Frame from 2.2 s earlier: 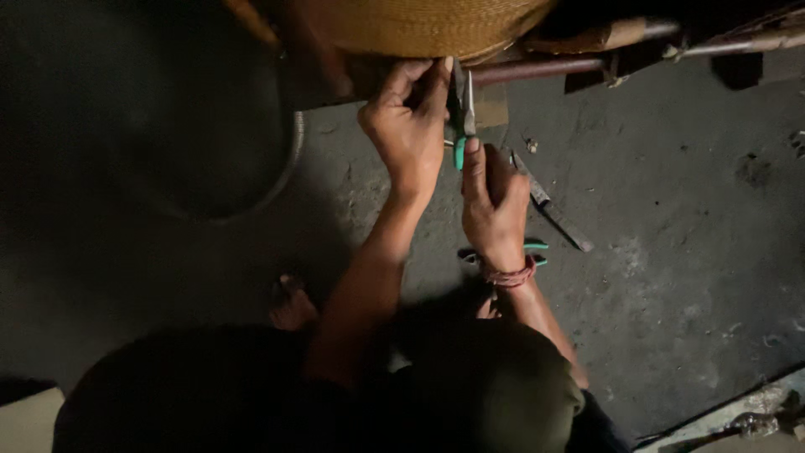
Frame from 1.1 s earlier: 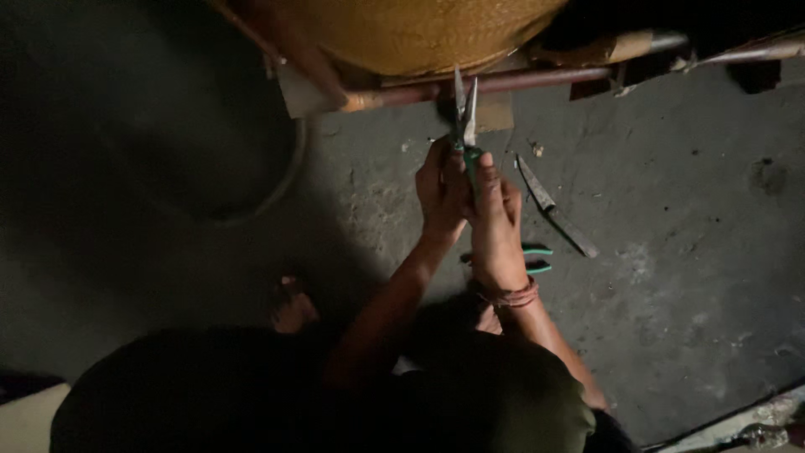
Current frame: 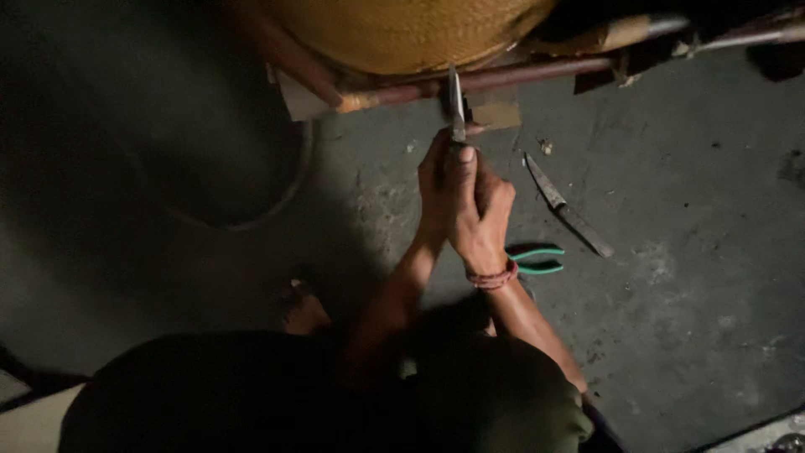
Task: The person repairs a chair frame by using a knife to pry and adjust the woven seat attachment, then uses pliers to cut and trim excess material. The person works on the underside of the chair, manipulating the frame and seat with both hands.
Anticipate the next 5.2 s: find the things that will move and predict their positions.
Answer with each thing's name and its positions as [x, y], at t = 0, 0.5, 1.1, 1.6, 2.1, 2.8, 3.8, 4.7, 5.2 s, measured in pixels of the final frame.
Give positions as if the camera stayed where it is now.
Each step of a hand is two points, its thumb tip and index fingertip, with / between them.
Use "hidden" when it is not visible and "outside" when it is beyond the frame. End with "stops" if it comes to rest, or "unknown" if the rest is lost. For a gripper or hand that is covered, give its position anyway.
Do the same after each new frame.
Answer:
green-handled needle-nose pliers: [459, 142] [511, 189] [475, 190] [451, 179] [436, 176] [417, 183] [393, 202] [404, 191] [431, 174]
left hand: [464, 148]/[476, 135] [451, 143]/[488, 136] [462, 129]/[474, 133] [452, 132]/[471, 137] [467, 124]/[475, 129] [475, 115]/[488, 125] [472, 114]/[491, 125] [471, 119]/[485, 125] [466, 115]/[470, 128]
right hand: [467, 156]/[454, 180] [466, 161]/[457, 160] [517, 134]/[489, 167] [490, 145]/[473, 185] [483, 148]/[473, 191] [474, 190]/[494, 163] [485, 188]/[470, 178] [485, 190]/[484, 150] [454, 173]/[456, 165]

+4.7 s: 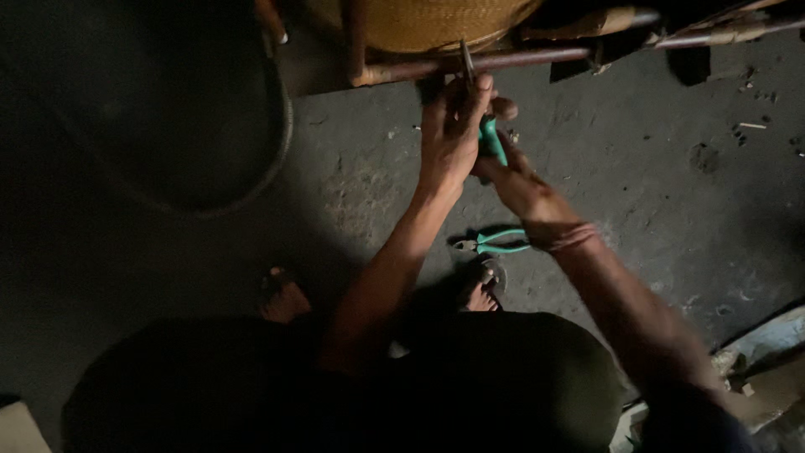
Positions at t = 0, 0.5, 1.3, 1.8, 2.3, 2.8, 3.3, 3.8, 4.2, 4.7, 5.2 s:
green-handled needle-nose pliers: [483, 120] [470, 117] [463, 110] [460, 109] [463, 113] [464, 164] [439, 224] stops
green-handled diagonal cutting pliers: [491, 243] [491, 243] [491, 243] [491, 243] [491, 243] [491, 243] [491, 243] [491, 243] [507, 251] [518, 235] [477, 144]
left hand: [486, 83]/[492, 93] [483, 77]/[481, 93] [484, 72]/[478, 84] [487, 72]/[471, 86] [449, 39]/[442, 38] [452, 38]/[444, 40] [468, 85]/[465, 83] [467, 120]/[462, 123] [457, 50]/[454, 49] stops
right hand: [481, 161]/[480, 123] [449, 145]/[447, 139] [436, 136]/[443, 137] [436, 135]/[443, 128] [448, 123]/[448, 139] [458, 184]/[450, 175] [538, 212]/[553, 207] [505, 241]/[524, 210] [491, 265]/[498, 237] [497, 240]/[509, 228] [478, 192]/[483, 163]

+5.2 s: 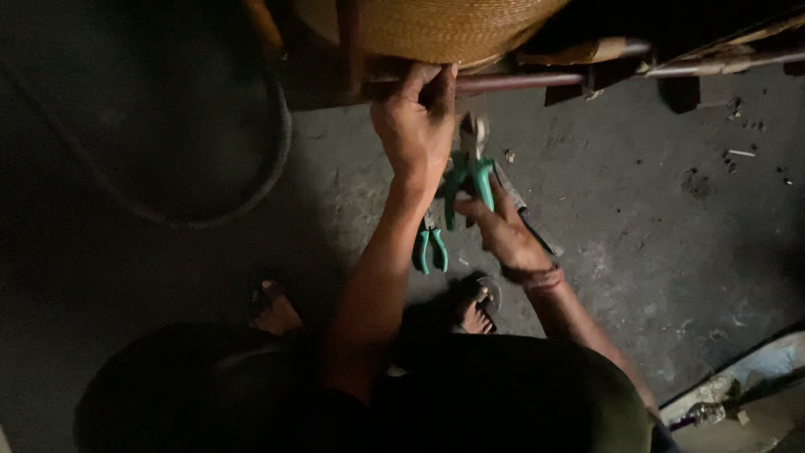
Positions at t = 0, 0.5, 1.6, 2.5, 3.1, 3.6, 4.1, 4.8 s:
green-handled diagonal cutting pliers: [470, 171] [440, 137] [415, 125] [444, 128] [471, 124] [470, 129] [475, 131] [479, 136]
left hand: [450, 65]/[447, 72] [440, 100]/[434, 81] [434, 100]/[446, 104] [441, 103]/[450, 101] [457, 92]/[468, 99] [467, 85]/[472, 100] [468, 93]/[476, 99] [480, 101]/[475, 111]
right hand: [469, 205]/[474, 176] [466, 172]/[474, 144] [460, 179]/[456, 177] [455, 171]/[445, 162] [473, 167]/[460, 184] [451, 157]/[449, 182] [443, 163]/[453, 176] [445, 167]/[433, 171]

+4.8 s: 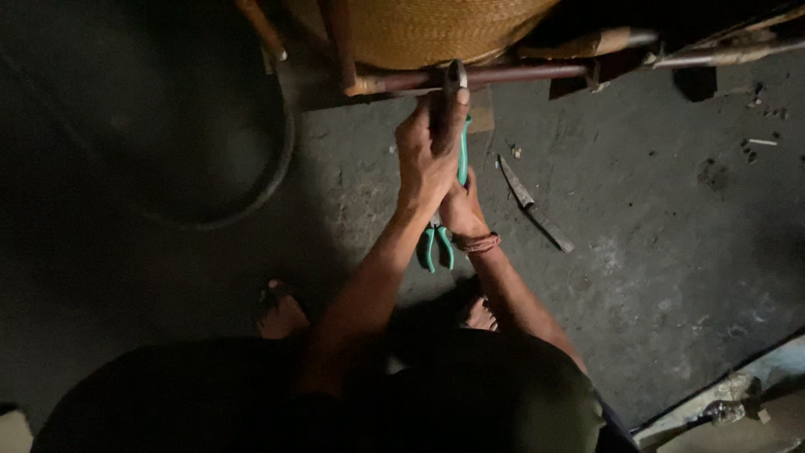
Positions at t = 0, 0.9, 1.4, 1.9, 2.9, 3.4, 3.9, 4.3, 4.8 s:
green-handled diagonal cutting pliers: [460, 131] [458, 133] [440, 108] [442, 102] [516, 206] stops
knife with dark handle: [531, 206] [531, 206] [531, 206] [531, 206] [522, 188] [474, 196] [428, 96] stops
left hand: [460, 97]/[461, 109] [443, 100]/[453, 113] [427, 86]/[439, 101] [425, 91]/[435, 114] [435, 114]/[437, 115] [473, 159]/[470, 148] [412, 137]/[409, 103] [410, 126]/[408, 113] [415, 134]/[413, 129]
right hand: [440, 166]/[429, 170] [466, 155]/[462, 181] [467, 127]/[455, 167] [468, 122]/[451, 163] [533, 214]/[555, 196] [474, 201]/[486, 194] [437, 91]/[429, 104] [438, 81]/[415, 94] [441, 73]/[420, 94]

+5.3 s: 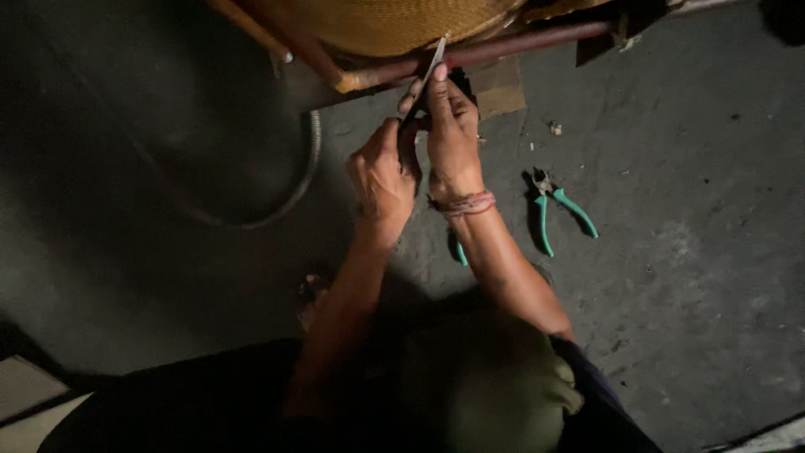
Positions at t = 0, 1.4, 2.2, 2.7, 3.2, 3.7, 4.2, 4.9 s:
green-handled diagonal cutting pliers: [553, 205] [553, 205] [546, 216] [541, 221] [457, 141] [459, 135] [457, 134] [446, 138]
knife with dark handle: [416, 99] [412, 103] [416, 113] [412, 206] stops
left hand: [403, 138]/[400, 130] [400, 117]/[394, 119] [416, 123]/[415, 127] [448, 143]/[453, 136] [396, 87]/[413, 75] [410, 92]/[417, 77] [405, 87]/[418, 90] [398, 85]/[411, 92]
right hand: [441, 72]/[411, 92] [444, 63]/[410, 96] [534, 244]/[560, 213] [526, 243]/[529, 230] [465, 193]/[469, 183] [463, 187]/[474, 172] [469, 184]/[464, 168] [459, 185]/[453, 183]

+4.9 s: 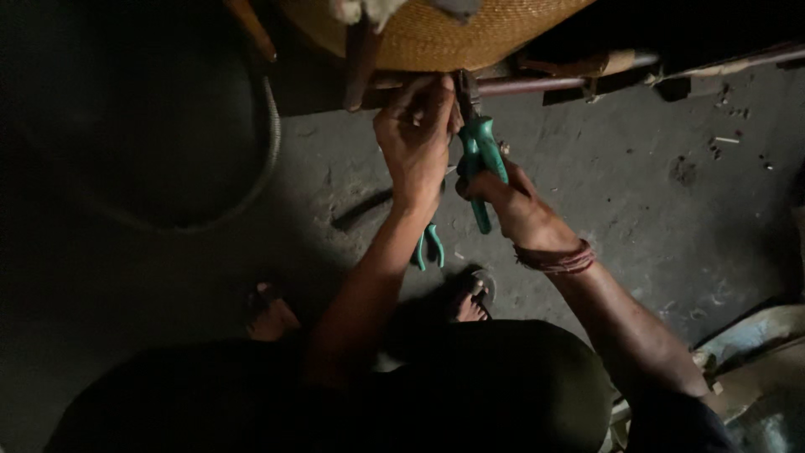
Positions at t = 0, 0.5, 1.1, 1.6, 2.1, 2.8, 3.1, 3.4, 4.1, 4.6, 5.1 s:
left hand: [447, 83]/[457, 91] [454, 86]/[463, 91] [491, 113]/[468, 105] [500, 125]/[471, 122] [509, 142]/[478, 150] [472, 116]/[480, 108] [463, 109]/[473, 110] [455, 106]/[469, 108] [444, 102]/[475, 99] [431, 83]/[455, 79] [490, 107]/[489, 116]
right hand: [480, 189]/[470, 185] [457, 176]/[461, 166] [452, 170]/[462, 145] [440, 179]/[469, 149] [443, 196]/[458, 175] [473, 175]/[476, 205] [470, 167]/[478, 199] [467, 163]/[477, 197] [479, 185]/[476, 208] [479, 189]/[460, 195] [467, 165]/[462, 182]

